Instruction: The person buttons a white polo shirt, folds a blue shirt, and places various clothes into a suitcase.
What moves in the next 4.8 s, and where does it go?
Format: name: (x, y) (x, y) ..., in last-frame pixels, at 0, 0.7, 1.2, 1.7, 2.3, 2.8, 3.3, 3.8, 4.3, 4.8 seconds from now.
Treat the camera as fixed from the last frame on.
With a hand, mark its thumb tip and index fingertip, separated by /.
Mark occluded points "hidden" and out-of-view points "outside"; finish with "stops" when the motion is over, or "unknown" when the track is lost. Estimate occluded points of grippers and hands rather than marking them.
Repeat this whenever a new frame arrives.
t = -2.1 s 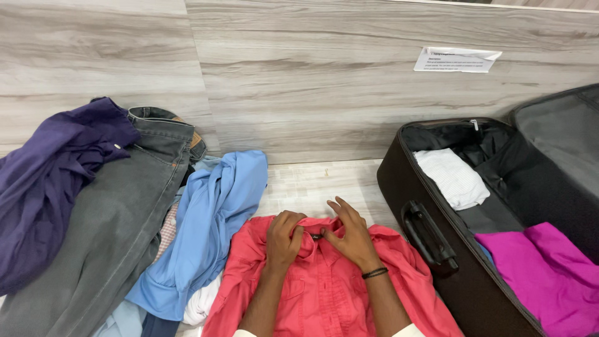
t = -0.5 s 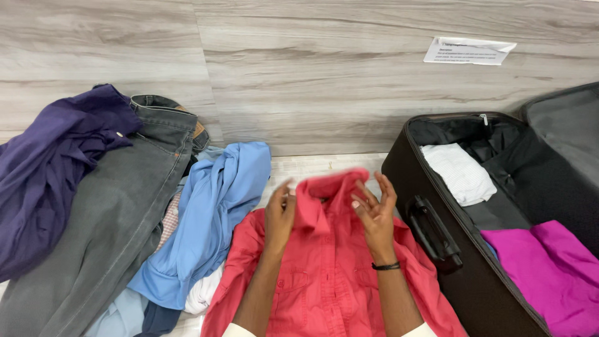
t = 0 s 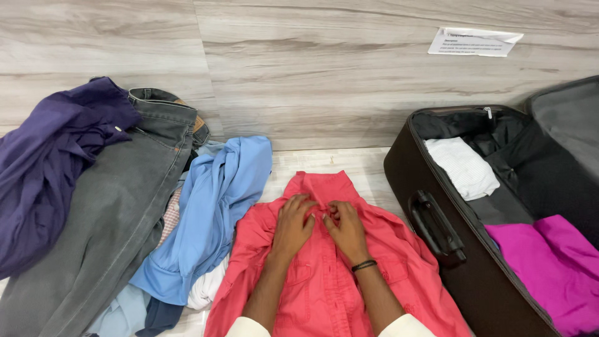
left hand: (312, 217)/(315, 204) (311, 220)/(314, 217) (317, 211)/(308, 217) (312, 216)/(306, 218) (315, 220)/(308, 221) (314, 221)/(306, 222) (313, 218)/(305, 220) (308, 214)/(301, 216) (302, 216)/(300, 204) (300, 248)/(297, 236)
right hand: (326, 218)/(331, 206) (326, 218)/(330, 214) (321, 219)/(322, 212) (320, 221)/(321, 209) (322, 217)/(324, 214) (323, 216)/(324, 215) (323, 216)/(323, 216) (341, 207)/(341, 205) (346, 202)/(348, 196) (330, 242)/(324, 223)

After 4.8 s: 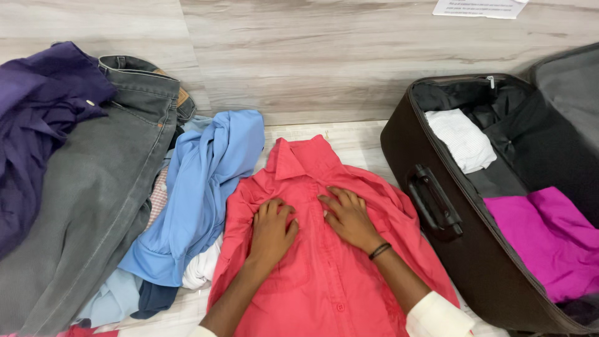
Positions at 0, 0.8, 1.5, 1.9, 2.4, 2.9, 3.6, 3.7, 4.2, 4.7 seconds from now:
coral red button-up shirt: (327, 255) (326, 255) (324, 245) (322, 246) (323, 243) (324, 242) (323, 243) (323, 243) (322, 245) (325, 251)
left hand: (296, 222)/(293, 211) (306, 193)/(299, 194) (308, 190)/(306, 191) (311, 192)/(306, 193) (312, 193)/(305, 195) (310, 189)/(307, 189) (308, 189)/(305, 188) (308, 189)/(305, 188) (309, 189)/(306, 188) (290, 275)/(283, 242)
right hand: (326, 216)/(320, 196) (311, 210)/(312, 188) (314, 201)/(316, 189) (316, 199)/(316, 190) (317, 194)/(318, 191) (317, 193)/(320, 190) (317, 194)/(316, 190) (317, 192)/(316, 188) (313, 193)/(315, 191) (330, 269)/(338, 235)

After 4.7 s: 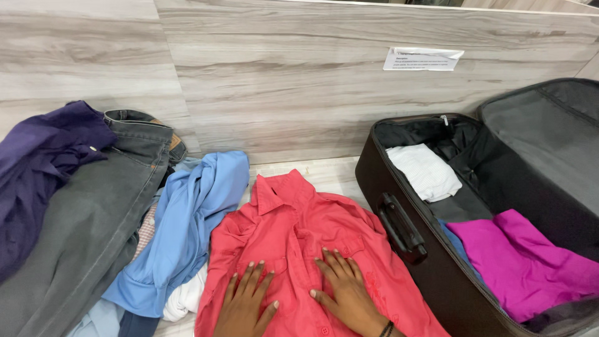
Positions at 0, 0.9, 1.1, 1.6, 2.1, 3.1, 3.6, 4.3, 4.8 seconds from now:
coral red button-up shirt: (307, 276) (317, 267) (314, 263) (310, 266) (309, 266) (312, 254) stops
left hand: (275, 303)/(268, 270) (288, 240)/(290, 236) (272, 238)/(275, 235) (264, 243)/(261, 220) (271, 242)/(271, 221) (275, 240)/(275, 237) (277, 238)/(272, 237) (274, 241)/(272, 239) (272, 240)/(271, 237)
right hand: (313, 293)/(318, 260) (317, 235)/(316, 227) (321, 231)/(322, 226) (275, 238)/(277, 229) (282, 235)/(284, 229) (286, 234)/(285, 228) (285, 232)/(285, 233) (284, 236)/(288, 230) (284, 233)/(287, 227)

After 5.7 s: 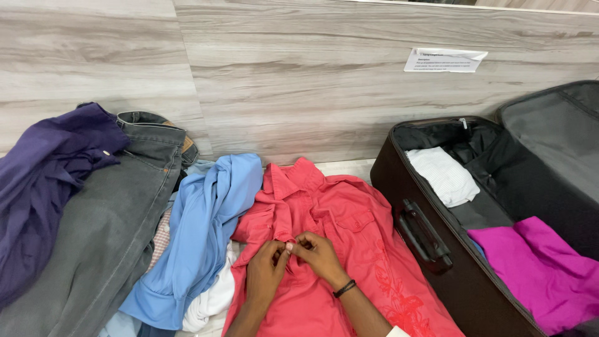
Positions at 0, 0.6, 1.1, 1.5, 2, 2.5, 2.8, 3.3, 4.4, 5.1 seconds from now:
coral red button-up shirt: (328, 267) (328, 265) (329, 267) (329, 267) (332, 268) (340, 285) (338, 290) (334, 289) (336, 290) (337, 297)
left hand: (288, 250)/(283, 249) (289, 250)/(285, 247) (289, 250)/(285, 249) (290, 251)/(286, 249) (280, 246)/(275, 244) (283, 270)/(282, 260) (278, 259)/(269, 245) (238, 191)/(236, 180) (270, 222)/(255, 212) (234, 275)/(242, 265)
right hand: (292, 246)/(293, 247) (299, 239)/(295, 243) (297, 239)/(293, 243) (299, 238)/(297, 243) (302, 234)/(301, 231) (344, 222)/(344, 219) (300, 248)/(303, 226) (311, 244)/(307, 224) (307, 261)/(277, 249) (303, 257)/(294, 244)

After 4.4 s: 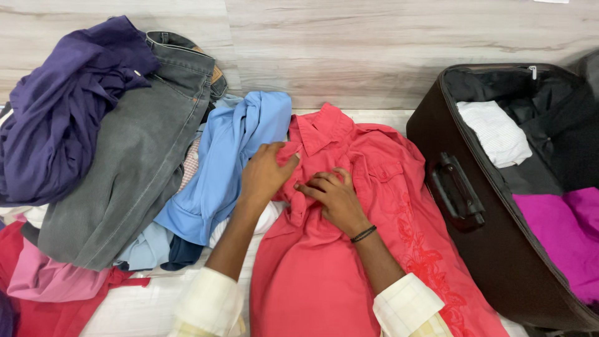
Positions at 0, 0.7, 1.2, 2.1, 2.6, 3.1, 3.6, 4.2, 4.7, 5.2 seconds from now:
coral red button-up shirt: (352, 234) (351, 240) (357, 242) (364, 240) (357, 229) stops
left hand: (295, 159)/(281, 147) (255, 205)/(263, 197) (290, 209)/(298, 185) (324, 271)/(335, 262) (326, 222)/(318, 202) (324, 218)/(318, 210) (319, 219)/(316, 214) (318, 218)/(319, 212) (318, 221)/(317, 215) (319, 215)/(319, 210)
right hand: (326, 203)/(298, 186) (323, 197)/(315, 183) (327, 260)/(323, 221) (345, 258)/(352, 244) (334, 216)/(333, 203) (333, 213)/(331, 203) (332, 215)/(330, 205) (329, 219)/(331, 205) (329, 221)/(331, 214) (334, 215)/(331, 203)

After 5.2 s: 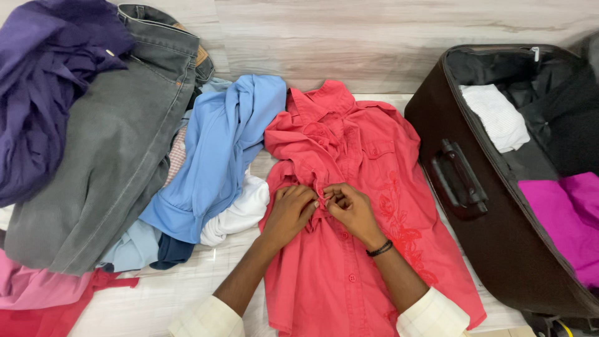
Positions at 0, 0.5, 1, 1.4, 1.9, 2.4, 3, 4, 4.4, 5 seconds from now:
coral red button-up shirt: (352, 213) (348, 225) (348, 229) (349, 224) (349, 224) (351, 226) (352, 225) (350, 229) (342, 232) (341, 227)
left hand: (315, 204)/(314, 199) (316, 213)/(313, 208) (313, 209)/(309, 206) (311, 211)/(314, 206) (314, 213)/(317, 205) (317, 210)/(316, 207) (314, 209)/(316, 207) (321, 221)/(325, 201) (302, 207)/(296, 205) (370, 171)/(366, 161)
right hand: (330, 203)/(326, 191) (330, 207)/(328, 201) (322, 213)/(321, 203) (330, 208)/(328, 201) (325, 204)/(325, 195) (330, 209)/(328, 200) (327, 212)/(324, 202) (312, 227)/(310, 223) (372, 186)/(377, 174) (372, 183)/(374, 167)

